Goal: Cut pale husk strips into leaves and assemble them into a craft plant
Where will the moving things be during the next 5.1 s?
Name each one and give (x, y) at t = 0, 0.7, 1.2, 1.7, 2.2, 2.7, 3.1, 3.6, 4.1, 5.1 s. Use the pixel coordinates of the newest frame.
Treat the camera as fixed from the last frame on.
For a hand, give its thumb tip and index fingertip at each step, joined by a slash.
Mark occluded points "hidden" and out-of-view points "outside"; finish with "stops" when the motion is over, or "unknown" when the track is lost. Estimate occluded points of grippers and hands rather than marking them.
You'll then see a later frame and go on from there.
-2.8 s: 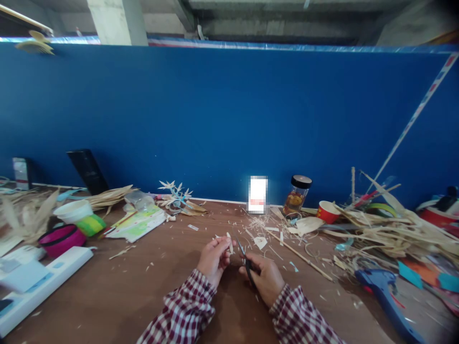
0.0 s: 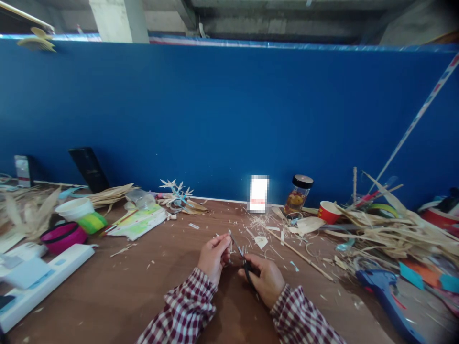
black-handled scissors: (245, 262) (246, 264) (246, 264) (246, 263) (246, 264) (248, 265) (247, 262) (247, 254) (253, 254) (212, 228)
pale husk leaf: (229, 235) (229, 236) (230, 237) (230, 236) (230, 236) (229, 239) (229, 237) (208, 228) hidden hidden
left hand: (232, 237)/(231, 236) (232, 237)/(231, 236) (232, 237)/(231, 236) (232, 237)/(232, 236) (233, 238)/(232, 237) (232, 237)/(231, 236) (232, 238)/(230, 235) (210, 230)/(210, 227) (240, 245)/(244, 243) (219, 232)/(218, 236)
right hand: (241, 271)/(238, 263) (241, 270)/(238, 262) (242, 269)/(238, 262) (243, 271)/(239, 264) (243, 271)/(238, 262) (243, 267)/(239, 259) (243, 268)/(240, 258) (247, 267)/(252, 257) (249, 260)/(252, 251) (247, 268)/(241, 253)

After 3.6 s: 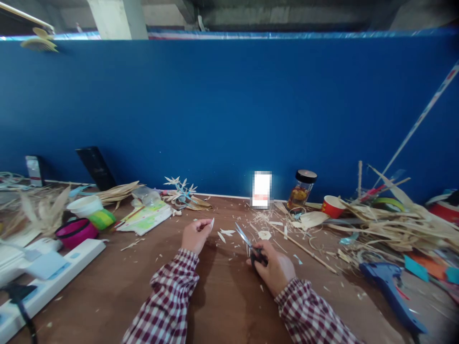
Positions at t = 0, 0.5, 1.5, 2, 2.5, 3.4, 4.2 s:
black-handled scissors: (250, 247) (256, 246) (214, 225) (205, 230) (194, 236) stops
left hand: (215, 224)/(214, 222) (244, 239)/(248, 237) (224, 226)/(222, 231) unknown
right hand: (251, 260)/(255, 251) (253, 253)/(256, 245) (251, 261)/(245, 247) (248, 262)/(243, 250) (247, 260)/(246, 255) (249, 270)/(245, 264) (245, 315)/(252, 298)

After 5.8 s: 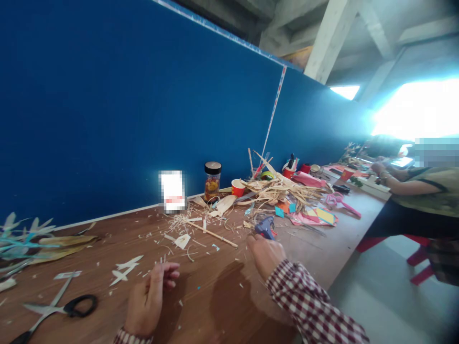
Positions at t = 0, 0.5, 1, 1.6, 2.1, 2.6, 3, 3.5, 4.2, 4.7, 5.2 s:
pale husk leaf: (130, 263) (130, 263) (130, 263) (130, 263) (130, 263) (130, 263) (130, 263) (130, 263) (133, 263) (135, 264) (158, 270)
thin husk stem: hidden hidden hidden hidden hidden hidden (176, 248) (168, 250) (173, 251) (165, 272) (169, 266)
left hand: (162, 266)/(176, 267) (164, 266)/(177, 267) (165, 265)/(178, 266) (165, 265)/(178, 266) (168, 265)/(178, 267) (167, 265)/(178, 267) (160, 262)/(172, 264) (168, 263)/(173, 268) (140, 265)/(143, 268) (127, 271)/(134, 264) (146, 268)/(149, 265)
right hand: (255, 245)/(251, 245) (231, 243)/(230, 235) (234, 219)/(236, 220) (229, 213)/(226, 214) unknown

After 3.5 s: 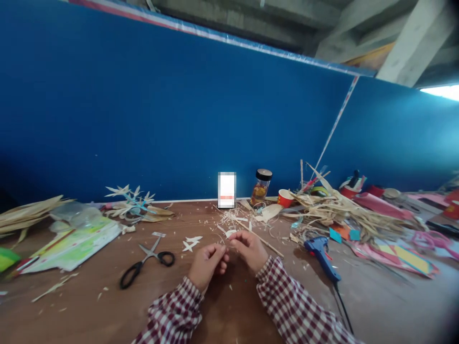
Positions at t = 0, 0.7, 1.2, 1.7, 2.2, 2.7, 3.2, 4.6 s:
pale husk leaf: hidden hidden hidden hidden (225, 246) (226, 249) (209, 234) (203, 231)
pale husk leaf: (194, 239) (196, 240) (197, 241) (211, 252) stops
thin husk stem: (226, 236) (229, 239) (221, 254) (225, 250) hidden hidden hidden hidden
left hand: (227, 246)/(228, 252) (207, 240)/(207, 244) (195, 243)/(198, 240) (209, 245)/(210, 244) (224, 253)/(221, 249) (226, 256)/(224, 252) (210, 241)/(209, 241) (205, 237)/(204, 238)
right hand: (234, 239)/(231, 239) (235, 244)/(235, 245) (228, 258)/(223, 257) (232, 250)/(227, 249) (230, 247)/(225, 249) (231, 246)/(231, 253) (232, 244)/(229, 245) (214, 251)/(209, 248)

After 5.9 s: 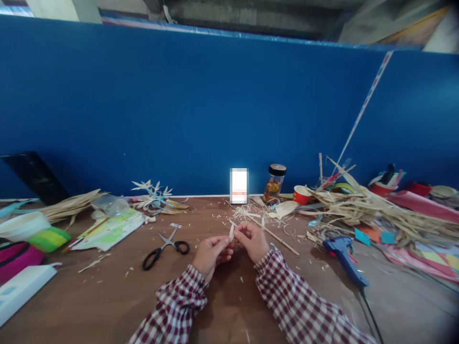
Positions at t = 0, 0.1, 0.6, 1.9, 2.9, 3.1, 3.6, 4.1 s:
pale husk leaf: (232, 231) (231, 231) (230, 229) (233, 232) (230, 231) (225, 228) (212, 221) (206, 219)
left hand: (231, 238)/(232, 239) (232, 240)/(232, 240) (232, 239)/(231, 239) (231, 238)/(231, 237) (230, 238)/(229, 240) (226, 235)/(225, 237) (215, 229)/(214, 230) (205, 228)/(206, 225)
right hand: (233, 231)/(236, 233) (233, 232)/(236, 233) (231, 235)/(231, 239) (235, 233)/(238, 240) (235, 233)/(236, 241) (236, 234)/(237, 241) (233, 242)/(236, 250) (245, 229)/(243, 241)

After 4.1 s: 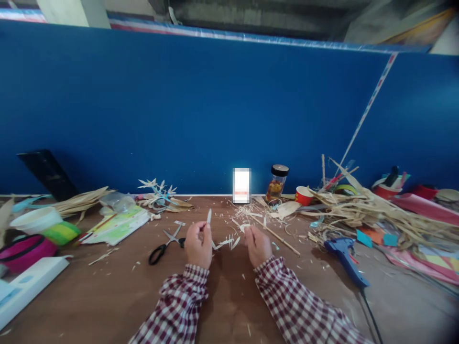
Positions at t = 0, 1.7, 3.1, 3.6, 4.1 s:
pale husk leaf: (209, 217) (208, 237) hidden (220, 231) (228, 235)
left hand: (209, 225)/(209, 223) (234, 243)/(240, 241) unknown
right hand: (248, 228)/(245, 239) (250, 230)/(247, 240) (229, 246)/(223, 247) (243, 231)/(240, 239) (271, 252)/(264, 239)

